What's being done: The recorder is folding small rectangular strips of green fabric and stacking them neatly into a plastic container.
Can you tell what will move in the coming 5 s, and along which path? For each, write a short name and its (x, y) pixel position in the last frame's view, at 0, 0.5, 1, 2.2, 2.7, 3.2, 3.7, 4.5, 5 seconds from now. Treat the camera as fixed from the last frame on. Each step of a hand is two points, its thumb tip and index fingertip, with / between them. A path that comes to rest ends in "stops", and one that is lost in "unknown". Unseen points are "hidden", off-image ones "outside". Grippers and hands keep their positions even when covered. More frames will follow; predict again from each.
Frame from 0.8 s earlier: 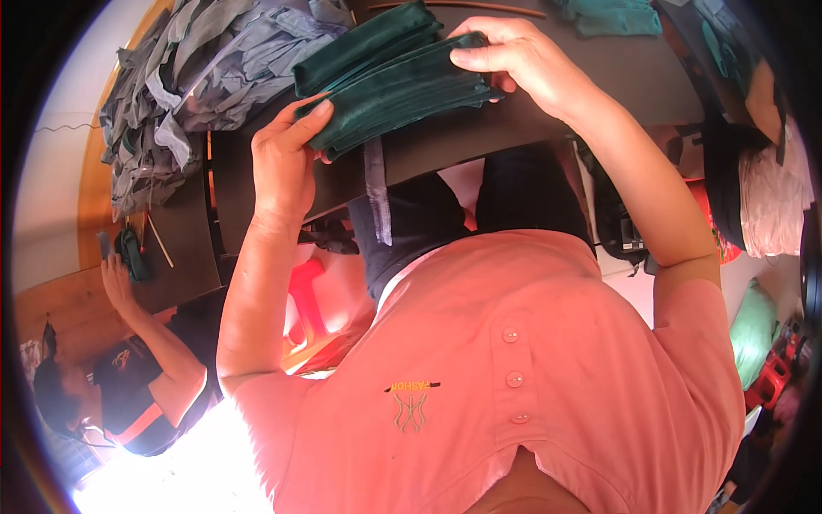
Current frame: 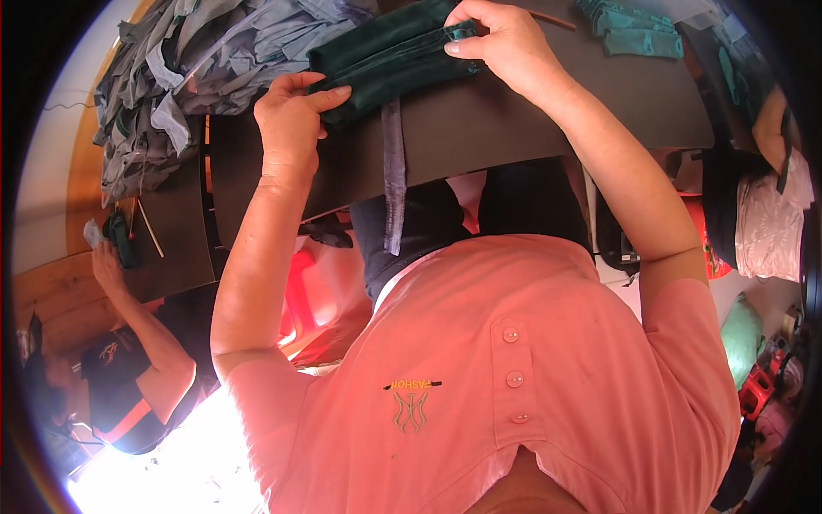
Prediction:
stack of dark green fabric strips: (396, 71) (396, 73) (388, 66) (365, 78) (370, 68) stops
long gray-purple fabric strip: (394, 173) (394, 173) (394, 173) (394, 173) (394, 173) (428, 177) (514, 190) stops
green rectangular fabric strip: hidden hidden hidden hidden hidden hidden hidden (631, 35) (684, 68)
left hand: (344, 89)/(319, 78) (340, 89)/(316, 76) (327, 85)/(310, 54) (342, 87)/(357, 54) (370, 170)/(396, 138) (381, 135)/(405, 113) (372, 109)/(357, 54) (539, 64)/(555, 48) (678, 78)/(678, 56)
right hand: (450, 49)/(457, 33) (451, 55)/(467, 30) (447, 54)/(433, 14) (395, 85)/(370, 56) (401, 92)/(359, 63) (406, 83)/(360, 46) (419, 91)/(401, 30) (673, 53)/(681, 46) (703, 76)/(702, 70)

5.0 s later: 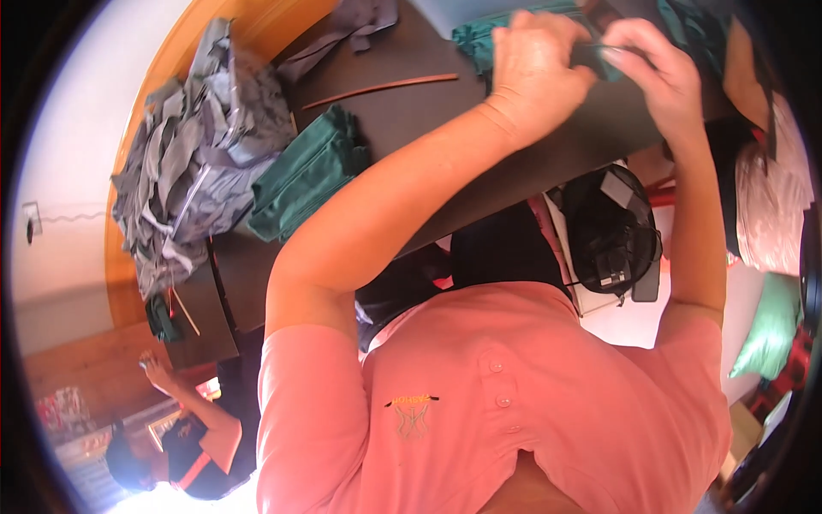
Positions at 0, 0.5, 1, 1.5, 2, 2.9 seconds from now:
green rectangular fabric strip: (588, 55) (554, 106) (521, 120) (526, 134) stops
green rectangular fabric strip: hidden hidden (525, 42) (525, 42) (540, 36) (533, 122)
left hand: (583, 73)/(575, 45) (511, 124)/(507, 121) (477, 139)/(459, 115) (464, 74)/(453, 50) (474, 55)/(468, 43) (429, 124)/(444, 116)
right hand: (613, 52)/(609, 45) (601, 87)/(603, 79) (612, 91)/(617, 84) (573, 31)/(572, 21) (580, 32)/(587, 27) (594, 105)/(598, 101)

